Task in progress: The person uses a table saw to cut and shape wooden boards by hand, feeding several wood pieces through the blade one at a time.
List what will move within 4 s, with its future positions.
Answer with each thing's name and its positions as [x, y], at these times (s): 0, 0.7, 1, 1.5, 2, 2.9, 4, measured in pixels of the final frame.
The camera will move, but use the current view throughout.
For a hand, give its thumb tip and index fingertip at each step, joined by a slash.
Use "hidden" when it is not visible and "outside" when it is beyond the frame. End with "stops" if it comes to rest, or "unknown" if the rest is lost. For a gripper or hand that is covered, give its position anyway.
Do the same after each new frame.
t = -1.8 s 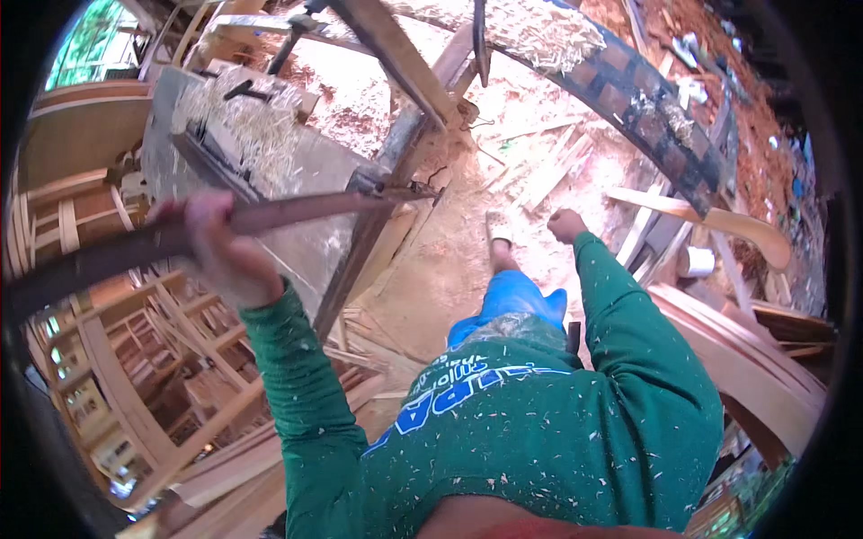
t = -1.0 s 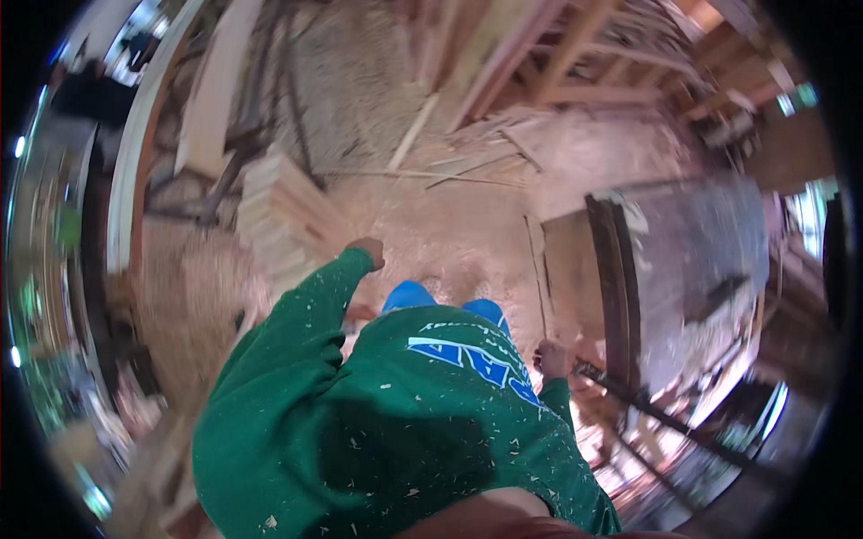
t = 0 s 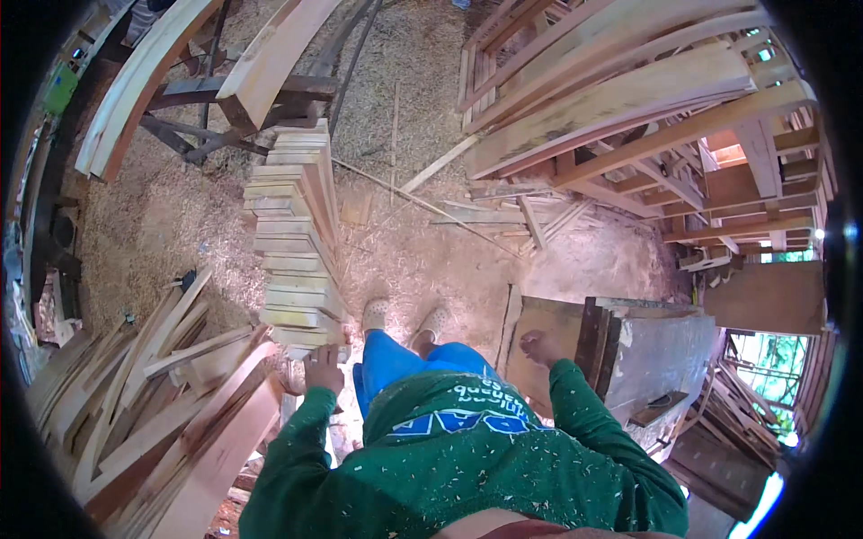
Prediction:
curved wooden board: [310, 349] [341, 374] [381, 377] [576, 385] [672, 328] [737, 411] [704, 443]
left hand: [338, 370]/[335, 346] [342, 399]/[331, 377] [363, 400]/[363, 367] [597, 433]/[616, 381] [720, 337]/[742, 333] [654, 428]/[679, 408] [669, 440]/[694, 422]
right hand: [522, 340]/[521, 342] [514, 352]/[515, 347] [523, 386]/[523, 381] [551, 394]/[571, 352] [654, 345]/[666, 332] [746, 443]/[746, 415] [736, 436]/[735, 449]

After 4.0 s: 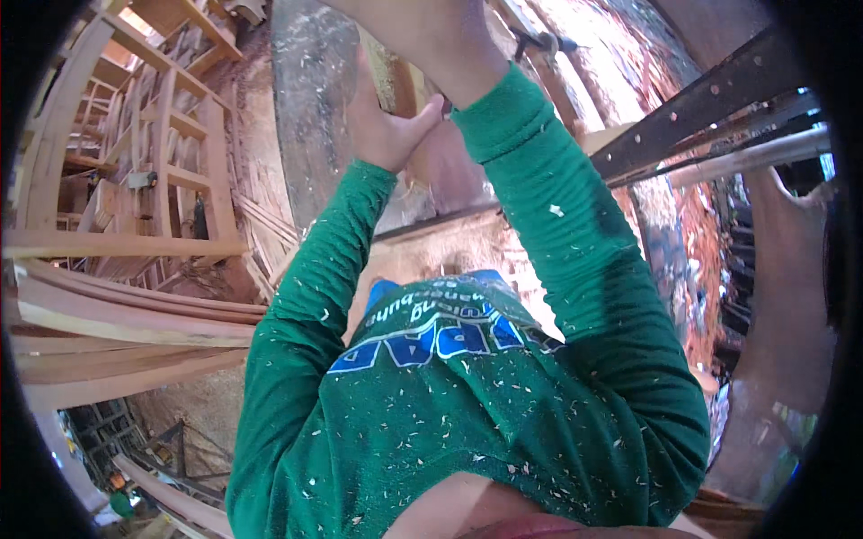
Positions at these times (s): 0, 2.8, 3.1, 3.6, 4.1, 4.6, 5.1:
curved wooden board: [402, 74] [427, 23] [434, 24] [599, 107] [556, 233] [576, 216] [564, 223]
left hand: [439, 103]/[382, 47] [448, 45]/[401, 13] [460, 52]/[408, 16] [410, 145]/[399, 126] [405, 133]/[403, 121] [416, 130]/[412, 122] [399, 131]/[408, 131]
right hand: outside outside outside [660, 189]/[664, 171] [663, 313]/[664, 295] [652, 293]/[662, 263] [674, 297]/[664, 268]

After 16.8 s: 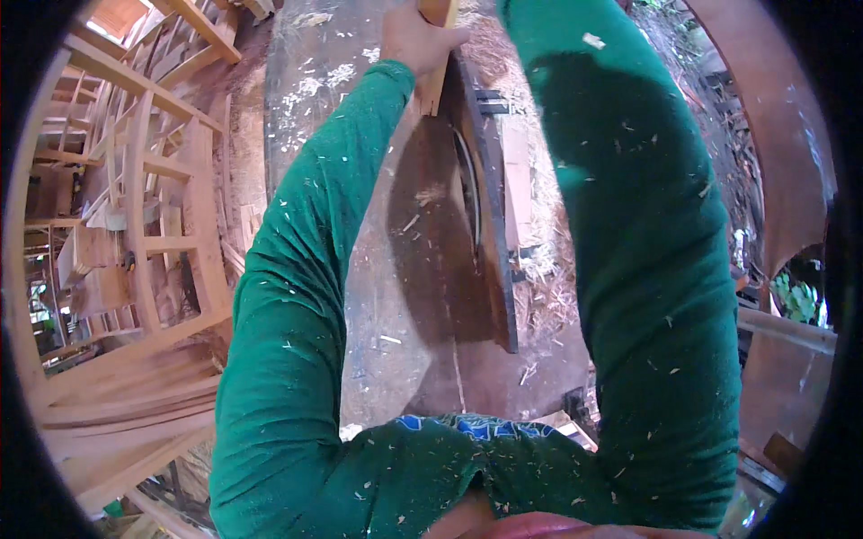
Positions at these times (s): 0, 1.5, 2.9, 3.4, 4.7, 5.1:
curved wooden board: [437, 40] [450, 470] [431, 412] [394, 457] outside outside
left hand: [475, 28]/outside [447, 496]/[446, 490] [306, 471]/[262, 459] [337, 473]/[311, 449] outside outside

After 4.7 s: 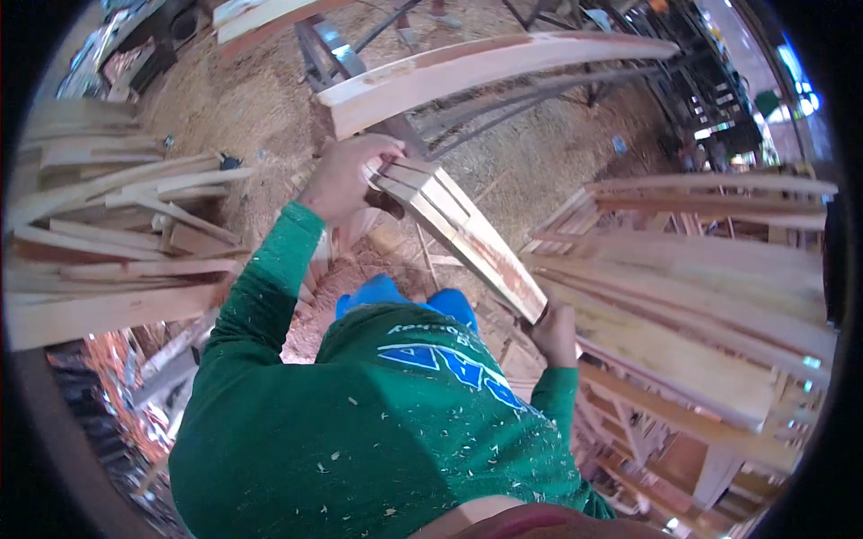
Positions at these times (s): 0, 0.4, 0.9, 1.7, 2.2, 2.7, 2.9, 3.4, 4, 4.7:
curved wooden board: [472, 236] [482, 108] [472, 55] [467, 60] [465, 59] [467, 61] [468, 62] [463, 59] [481, 69] [453, 152]
left hand: [396, 203]/[398, 157] [397, 127]/[374, 86] [405, 81]/[387, 63] [395, 85]/[389, 68] [390, 97]/[365, 84] [391, 86]/[381, 72] [391, 88]/[387, 71] [393, 91]/[387, 73] [378, 101]/[331, 79] [410, 204]/[346, 198]
right hand: [523, 316]/[533, 293] [588, 142]/[579, 116] [562, 38]/[540, 22] [553, 34]/[537, 21] [550, 35]/[536, 20] [549, 36]/[538, 21] [549, 36]/[536, 20] [550, 36]/[533, 18] [564, 31]/[544, 15] [566, 109]/[543, 90]

